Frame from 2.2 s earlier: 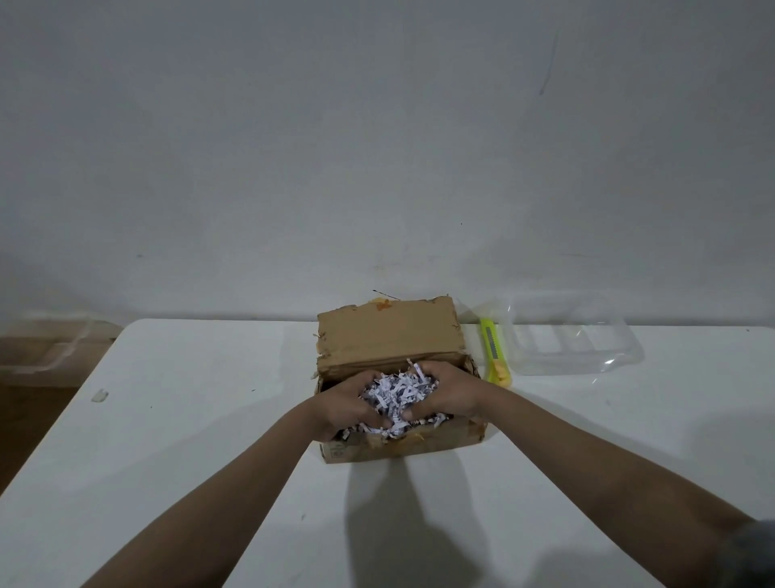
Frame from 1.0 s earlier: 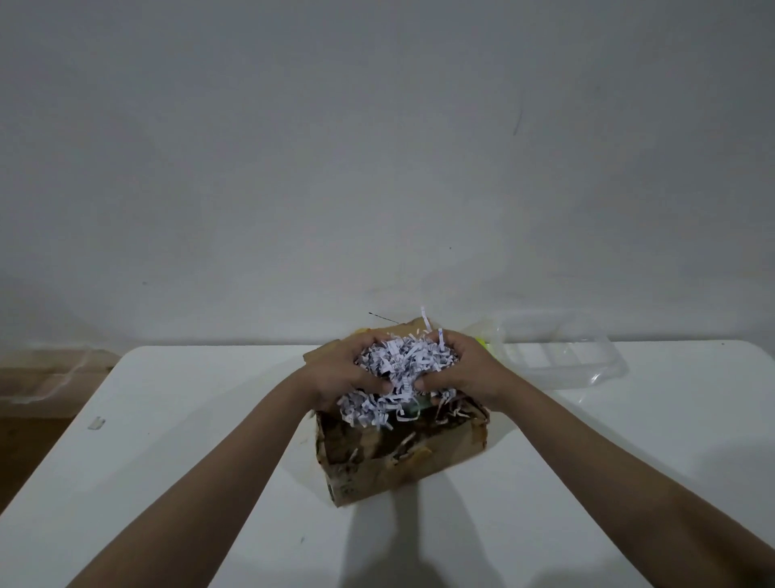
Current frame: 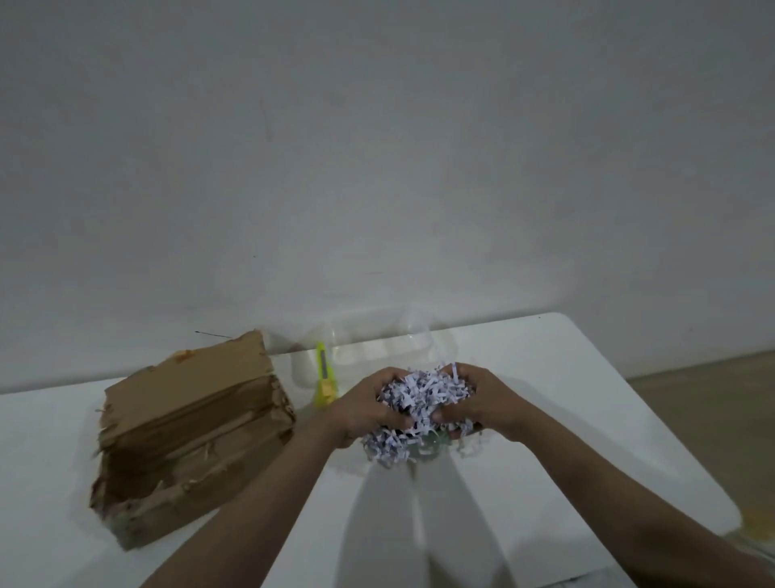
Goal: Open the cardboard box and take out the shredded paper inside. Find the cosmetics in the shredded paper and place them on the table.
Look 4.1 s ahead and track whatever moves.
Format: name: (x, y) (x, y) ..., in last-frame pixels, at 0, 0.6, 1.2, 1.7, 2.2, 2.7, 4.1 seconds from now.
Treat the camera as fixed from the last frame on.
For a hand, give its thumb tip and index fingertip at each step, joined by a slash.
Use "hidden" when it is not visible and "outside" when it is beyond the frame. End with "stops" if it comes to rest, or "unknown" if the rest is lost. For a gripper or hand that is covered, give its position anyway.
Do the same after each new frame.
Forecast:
brown cardboard box: (191, 439) (191, 439) (191, 439) (191, 439) (193, 430) (194, 438) (215, 436)
shredded white paper: (418, 410) (434, 430) (430, 415) (407, 428) stops
left hand: (411, 432)/(415, 388) (445, 462)/(421, 395) (412, 423)/(396, 395) (209, 434)/(205, 415) (157, 481)/(134, 418) (143, 473)/(128, 426) (86, 460)/(137, 431)
right hand: (436, 424)/(430, 389) (449, 447)/(439, 396) (461, 417)/(456, 396) (303, 413)/(295, 407) (235, 443)/(240, 413) (216, 469)/(229, 413) (168, 477)/(178, 502)

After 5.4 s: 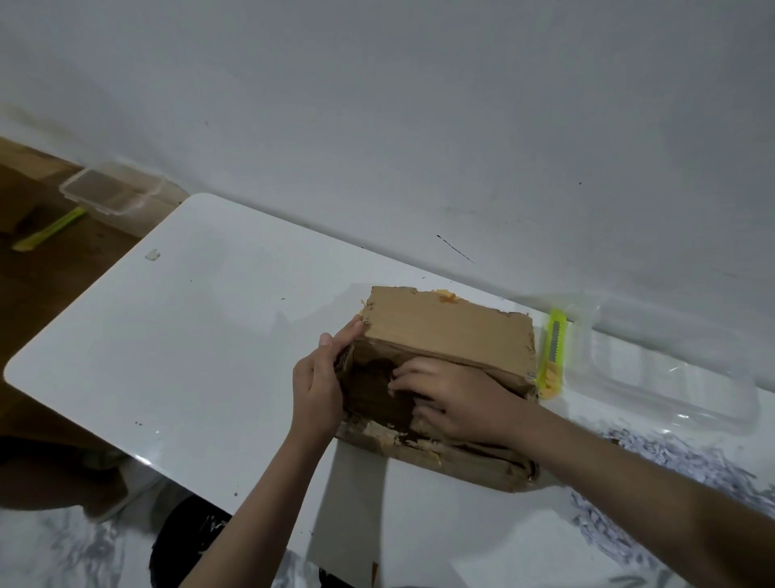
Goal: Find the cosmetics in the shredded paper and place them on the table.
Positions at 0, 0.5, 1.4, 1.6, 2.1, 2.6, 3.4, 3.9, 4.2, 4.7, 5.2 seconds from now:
brown cardboard box: (441, 386) (440, 386) (438, 387) (438, 389) (445, 400) (454, 396) (443, 411) (455, 434) (461, 436) (441, 439) (447, 433)
left hand: (326, 333)/(367, 324) (327, 334)/(366, 323) (332, 334)/(369, 326) (334, 333)/(368, 326) (362, 323)/(389, 321) (392, 370)/(369, 343) (420, 465)/(333, 365) (418, 486)/(341, 369) (420, 482)/(350, 364) (422, 477)/(345, 362) (423, 466)/(346, 361)
right hand: (418, 404)/(389, 384) (406, 388)/(390, 382) (441, 409)/(429, 414) (436, 412)/(427, 414) (626, 440)/(623, 443) (659, 456)/(635, 449) (502, 469)/(475, 428) (418, 446)/(389, 416) (401, 429)/(381, 418) (461, 427)/(427, 415) (474, 466)/(435, 446)

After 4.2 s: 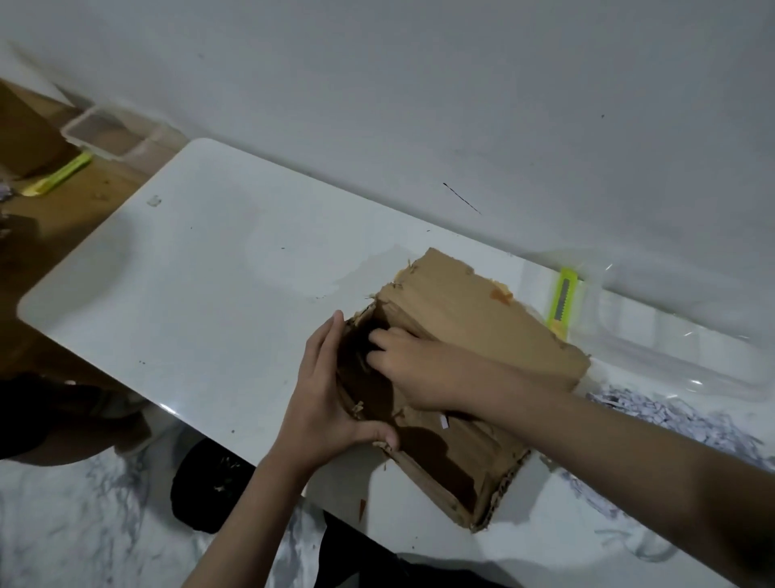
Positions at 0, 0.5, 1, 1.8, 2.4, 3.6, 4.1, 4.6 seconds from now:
brown cardboard box: (454, 388) (436, 389) (441, 384) (442, 378) (425, 349) (416, 326) (393, 317) (393, 317)
shredded white paper: (672, 436) (672, 436) (672, 436) (672, 436) (672, 436) (672, 436) (672, 436) (690, 455)
left hand: (406, 427)/(344, 312) (409, 423)/(339, 310) (411, 413)/(340, 310) (413, 416)/(336, 318) (401, 394)/(318, 342) (371, 296)/(361, 272) (626, 425)/(615, 382) (644, 454)/(642, 436)
right hand: (394, 379)/(375, 368) (453, 379)/(420, 367) (466, 418)/(428, 398) (445, 412)/(434, 417) (667, 426)/(640, 420) (487, 368)/(497, 343) (717, 471)/(725, 434) (767, 502)/(742, 481)

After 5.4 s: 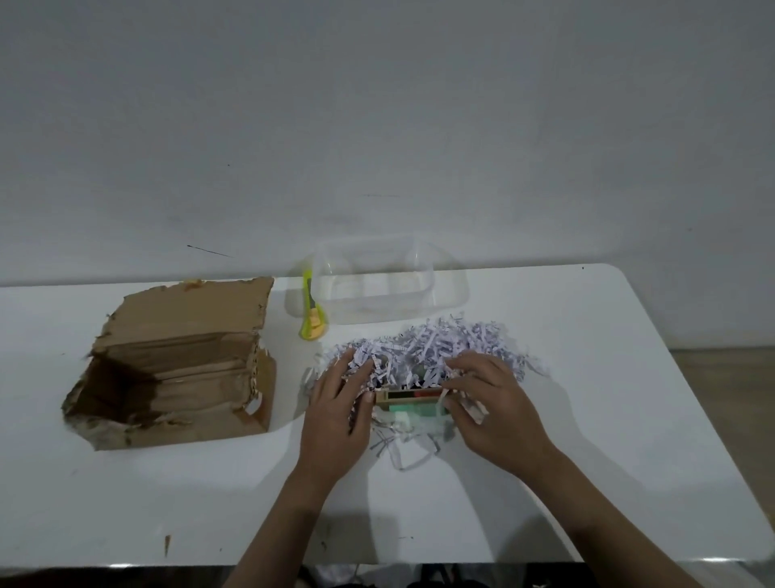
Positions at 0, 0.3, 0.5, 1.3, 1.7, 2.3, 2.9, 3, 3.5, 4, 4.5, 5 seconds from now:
green cosmetic tube and slim gold carton: (412, 401) (400, 400) (398, 399) (465, 326) (496, 296) (556, 315) (568, 334) stops
black cosmetic pen with small green bottle: hidden hidden hidden (420, 390) (420, 390) (420, 390) (420, 390) (420, 390) (420, 390) (434, 380) (446, 379) (451, 375)
right hand: (451, 396)/(444, 385) (407, 407)/(405, 392) (401, 402)/(401, 394) (474, 337)/(480, 335) (507, 305)/(519, 297) (546, 303)/(549, 315) (449, 382)/(449, 349) (455, 390)/(452, 368) (509, 378)/(482, 346) (438, 392)/(444, 367) (432, 385)/(441, 370) (441, 373)/(451, 365)

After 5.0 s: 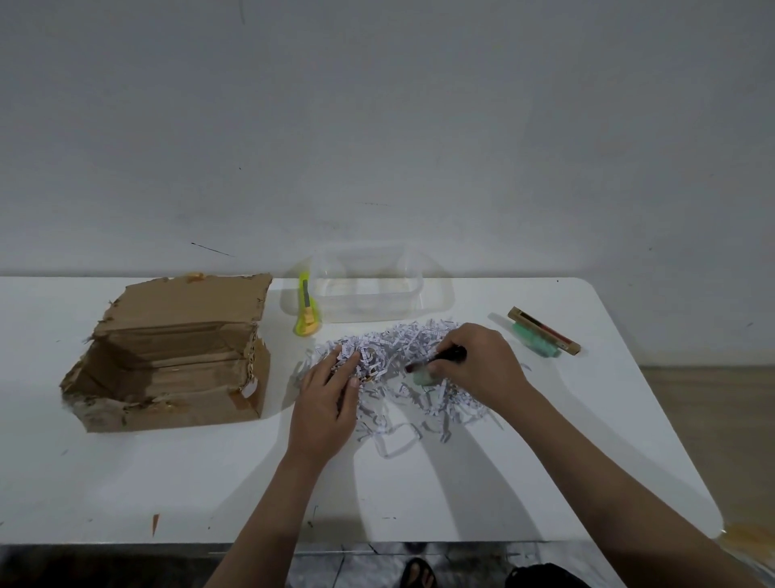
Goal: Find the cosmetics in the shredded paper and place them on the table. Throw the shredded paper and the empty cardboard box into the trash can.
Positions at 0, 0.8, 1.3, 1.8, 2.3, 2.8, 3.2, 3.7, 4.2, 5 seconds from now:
shredded white paper: (400, 364) (420, 370) (427, 371) (427, 369) (421, 370) (410, 374) (408, 375) (408, 376) (415, 415) (449, 375)
black cosmetic pen with small green bottle: (436, 363) (495, 309) (544, 300) (537, 309) (544, 316) stops
left hand: (354, 378)/(359, 351) (354, 378)/(359, 352) (355, 378)/(358, 351) (360, 378)/(365, 354) (376, 385)/(357, 337) (399, 347)/(373, 318) (357, 366)/(333, 340) (386, 340)/(366, 317) (397, 365)/(395, 340) (437, 321)/(459, 310)
right hand: (427, 364)/(436, 358) (509, 310)/(518, 306) (559, 312)/(566, 302) (552, 327)/(546, 316) (476, 352)/(491, 316) (410, 347)/(416, 322) (468, 321)/(473, 300) (428, 323)/(435, 306) (425, 354)/(416, 333) (475, 325)/(455, 317)

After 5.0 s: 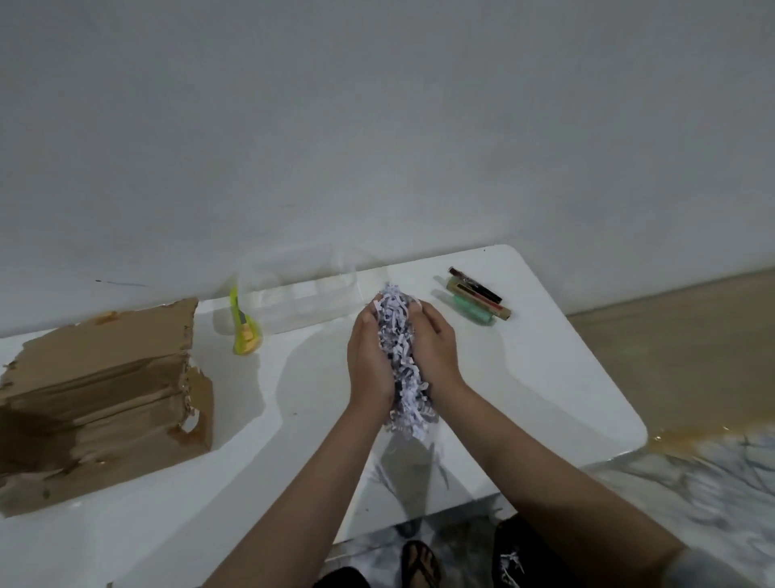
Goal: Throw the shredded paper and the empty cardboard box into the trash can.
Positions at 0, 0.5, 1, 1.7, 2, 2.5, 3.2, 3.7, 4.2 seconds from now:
shredded white paper: (401, 360) (511, 415) (625, 577) (532, 573) (522, 573) stops
left hand: (374, 310)/(393, 295) (497, 364)/(534, 364) (709, 540)/(740, 574) (579, 527)/(571, 546) (576, 528)/(566, 540) (641, 549)/(650, 570) (291, 480)/(278, 456) (254, 469)/(248, 444) (253, 468)/(244, 444)
right hand: (411, 307)/(391, 303) (546, 378)/(522, 372) outside/(729, 575) (651, 576)/(625, 570) (630, 573)/(600, 576) (688, 576)/(671, 567) (389, 480)/(439, 416) (294, 406)/(349, 343) (314, 400)/(333, 406)

